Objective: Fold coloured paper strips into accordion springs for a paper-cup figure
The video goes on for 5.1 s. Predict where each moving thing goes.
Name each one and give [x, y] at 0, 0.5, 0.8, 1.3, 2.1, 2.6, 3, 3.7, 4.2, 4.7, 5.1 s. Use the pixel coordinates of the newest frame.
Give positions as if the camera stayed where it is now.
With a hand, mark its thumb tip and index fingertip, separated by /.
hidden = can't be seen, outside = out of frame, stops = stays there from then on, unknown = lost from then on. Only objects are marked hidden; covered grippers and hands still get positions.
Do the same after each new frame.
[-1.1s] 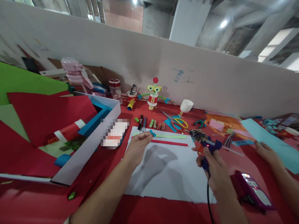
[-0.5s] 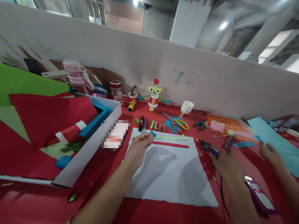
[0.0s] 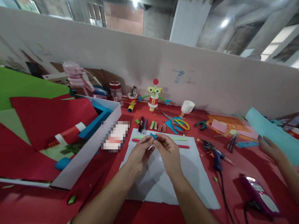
small blue folded paper piece: [154, 136] [156, 139] [158, 140] [158, 142] [156, 141] [159, 140] [157, 141] [156, 142] [157, 141] [154, 139] [152, 141]
left hand: [153, 139]/[150, 137] [159, 141]/[156, 140] [155, 142]/[155, 141] [158, 142]/[156, 142] [157, 141]/[156, 141] [159, 143]/[158, 139] [158, 143]/[156, 140] [157, 144]/[156, 141] [159, 143]/[157, 140] [155, 141]/[153, 137] [155, 144]/[152, 139]
right hand: [155, 141]/[156, 134] [160, 142]/[159, 138] [161, 141]/[161, 139] [160, 142]/[159, 141] [157, 146]/[156, 139] [161, 143]/[158, 139] [159, 144]/[158, 141] [158, 146]/[157, 143] [160, 144]/[159, 142] [177, 153]/[173, 144] [214, 158]/[218, 160]

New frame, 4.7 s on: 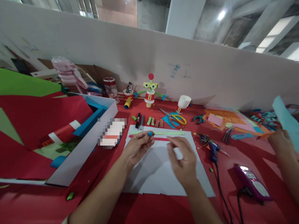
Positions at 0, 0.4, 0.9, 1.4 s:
blue hot glue gun: [213, 147] [212, 146] [213, 146] [188, 157]
right hand: [173, 146]/[169, 138] [211, 151]/[215, 152] [204, 158]/[205, 152] [183, 170]/[175, 164]

